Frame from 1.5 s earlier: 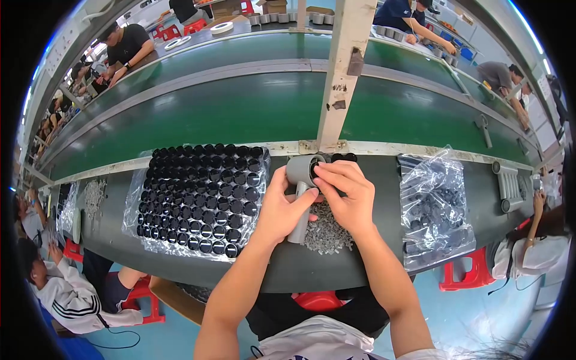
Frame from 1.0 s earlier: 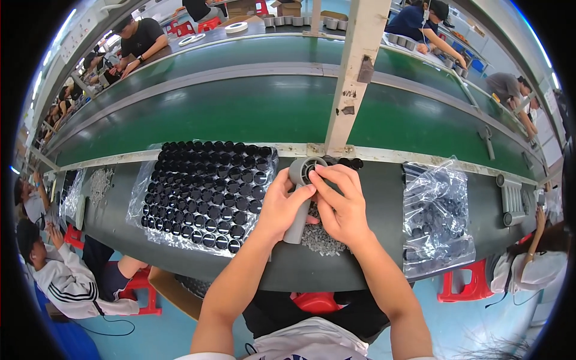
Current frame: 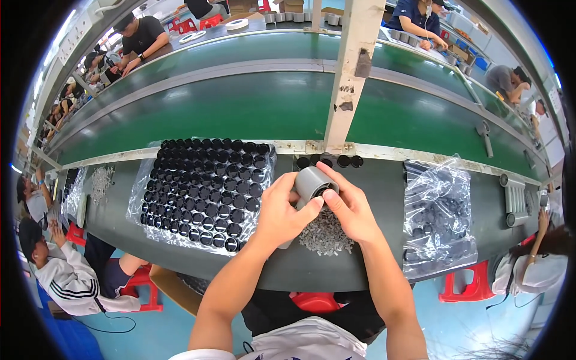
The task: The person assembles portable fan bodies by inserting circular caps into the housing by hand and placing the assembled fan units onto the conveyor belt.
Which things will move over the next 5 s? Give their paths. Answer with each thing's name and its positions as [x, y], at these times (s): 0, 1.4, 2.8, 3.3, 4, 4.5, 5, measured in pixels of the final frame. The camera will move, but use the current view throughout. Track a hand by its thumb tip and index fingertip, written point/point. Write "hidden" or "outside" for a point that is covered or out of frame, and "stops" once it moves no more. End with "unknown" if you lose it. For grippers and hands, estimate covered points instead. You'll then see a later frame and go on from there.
gray handheld fan body: [309, 193] [236, 245] [253, 118] [272, 91] [192, 92] stops
black circular cap: [324, 193] [243, 253] [258, 89] [272, 77] [194, 77] stops
left hand: [316, 199]/[306, 180] [322, 201]/[312, 163] [259, 134]/[267, 144] [273, 101]/[278, 106] [307, 128]/[299, 115] [331, 187]/[331, 175] [329, 196]/[329, 185]
right hand: [323, 192]/[318, 165] [324, 203]/[329, 165] [360, 162]/[361, 154] [342, 174]/[344, 173] [336, 184]/[338, 181] [339, 193]/[339, 186] [337, 199]/[338, 194]

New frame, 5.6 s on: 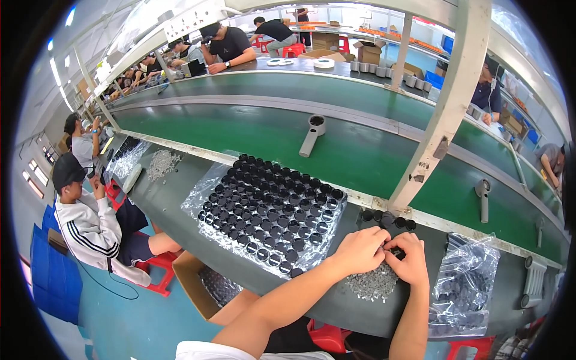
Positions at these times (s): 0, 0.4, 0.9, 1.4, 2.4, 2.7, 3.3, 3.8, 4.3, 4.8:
small gray plastic button: hidden hidden [386, 240] [387, 237] [393, 236] [389, 238] [392, 237] [395, 236] [402, 236] [396, 254]
left hand: [380, 250]/[386, 241] [380, 246]/[384, 237] [382, 241]/[389, 228] [382, 240]/[388, 228] [373, 230]/[380, 222] [371, 224]/[375, 218] [366, 227]/[365, 222] [369, 236]/[366, 227] [373, 244]/[375, 228] [370, 281]/[392, 266]
right hand: [387, 255]/[389, 250] [385, 253]/[388, 250] [390, 244]/[388, 240] [391, 242]/[388, 237] [400, 235]/[398, 230] [395, 236]/[393, 231] [396, 236]/[394, 232] [400, 236]/[398, 230] [406, 236]/[404, 231] [401, 251]/[396, 249]

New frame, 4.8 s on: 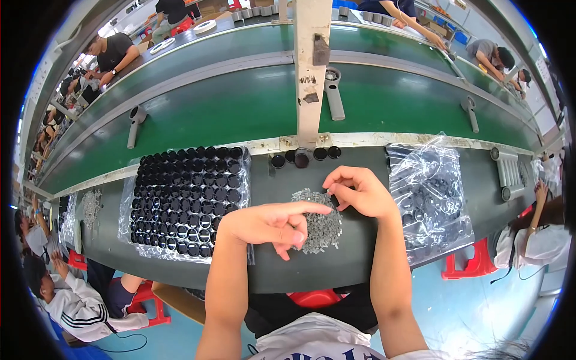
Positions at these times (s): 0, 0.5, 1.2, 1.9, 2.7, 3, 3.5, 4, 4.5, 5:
gray handheld fan body: [333, 93] [333, 93] [333, 93] [333, 93] [333, 93] [333, 93] [333, 93] [241, 96] [230, 100] [290, 159]
small gray plastic button: [328, 192] hidden hidden hidden [311, 179] [309, 179] [308, 177] [316, 168] hidden hidden
left hand: [304, 237]/[327, 208] [309, 252]/[340, 221] [302, 276]/[316, 279] [295, 174]/[299, 168] [306, 183]/[307, 176] [305, 181]/[304, 176] [303, 180]/[303, 175] [245, 113]/[232, 108] [241, 105]/[241, 113] [304, 178]/[297, 160]
right hand: [332, 187]/[327, 187] [333, 212]/[325, 213] [329, 238]/[325, 241] [331, 167]/[327, 161] [315, 178]/[315, 164] [314, 181]/[313, 172] [312, 181]/[311, 175] [318, 172]/[318, 165] [326, 164]/[323, 158] [334, 160]/[332, 154]

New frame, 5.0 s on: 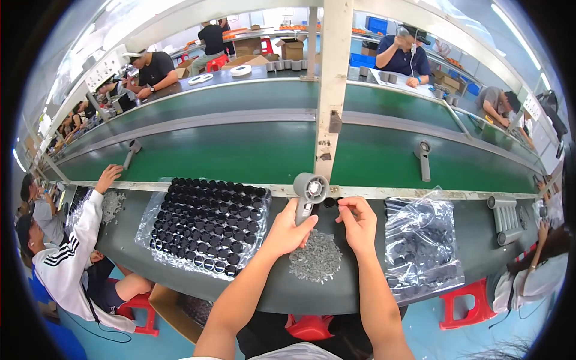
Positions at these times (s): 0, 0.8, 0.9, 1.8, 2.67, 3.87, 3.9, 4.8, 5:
gray handheld fan body: [306, 200] [315, 209] [312, 209] [280, 196] [297, 196] [288, 210] [289, 211] [302, 221] [305, 222]
black circular cap: hidden hidden hidden hidden hidden [312, 211] [312, 215] [323, 206] [330, 208]
left hand: [315, 218]/[310, 204] [315, 231]/[310, 212] [313, 230]/[308, 211] [304, 210]/[303, 207] [312, 206]/[307, 202] [298, 212]/[289, 203] [299, 213]/[290, 203] [310, 223]/[291, 193] [313, 226]/[292, 194]
right hand: [341, 207]/[340, 202] [329, 218]/[332, 199] [326, 220]/[327, 198] [260, 241]/[260, 237] [256, 267]/[255, 263] [314, 218]/[313, 211] [315, 217]/[314, 212] [327, 209]/[323, 203] [332, 206]/[330, 202]

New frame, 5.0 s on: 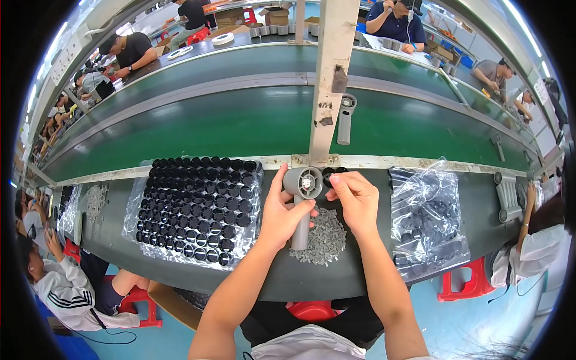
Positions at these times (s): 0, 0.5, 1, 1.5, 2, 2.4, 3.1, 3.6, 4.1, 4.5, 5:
gray handheld fan body: [302, 200] [304, 203] [303, 203] [301, 203] [299, 204] [300, 204] [302, 210] [301, 209] [305, 197] [313, 204] [296, 229]
black circular cap: [328, 181] [326, 177] [318, 177] [316, 177] [310, 181] [310, 182] [313, 197] [312, 197] [310, 199] [315, 208] [311, 224]
left hand: [311, 203]/[284, 167] [315, 204]/[290, 171] [314, 202]/[291, 172] [314, 202]/[290, 172] [313, 202]/[288, 173] [312, 203]/[287, 173] [310, 203]/[302, 180] [309, 203]/[302, 180] [303, 201]/[295, 173] [310, 208]/[303, 180] [299, 195]/[310, 183]
right hand: [332, 179]/[328, 175] [331, 181]/[328, 170] [324, 184]/[321, 172] [323, 185]/[321, 171] [318, 195]/[315, 181] [317, 196]/[312, 183] [319, 195]/[321, 167] [315, 197]/[311, 175] [308, 209]/[312, 172] [313, 206]/[311, 176] [310, 225]/[299, 190]

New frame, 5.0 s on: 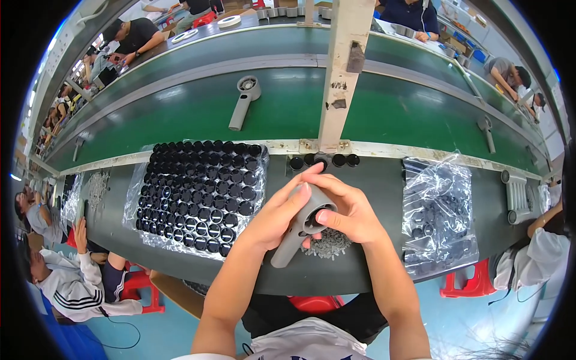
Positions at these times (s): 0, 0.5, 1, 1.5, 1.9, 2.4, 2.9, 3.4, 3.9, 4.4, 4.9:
gray handheld fan body: [302, 223] [297, 221] [290, 223] [308, 200] [260, 141] [285, 109] [267, 94] stops
black circular cap: [320, 217] [313, 217] [310, 217] [327, 195] [260, 110] [287, 89] [266, 78] stops
small gray plastic button: hidden hidden hidden hidden hidden [339, 198] [338, 196] [331, 194] [329, 193] [331, 192] [330, 188]
left hand: [307, 183]/[319, 170] [312, 189]/[318, 188] [306, 183]/[320, 186] [300, 186]/[309, 187] [265, 169]/[271, 176] [285, 112]/[285, 124] [283, 110]/[286, 118] [315, 184]/[316, 172] [324, 197]/[329, 188] [326, 196]/[329, 190] [325, 192]/[325, 187]
right hand: [318, 217]/[307, 177] [303, 224]/[297, 183] [309, 228]/[299, 179] [316, 209]/[327, 157] [345, 174]/[343, 154] [346, 199]/[341, 192] [343, 196]/[343, 193] [337, 196]/[337, 192] [333, 197]/[335, 176] [336, 191]/[337, 171] [336, 188]/[338, 170]

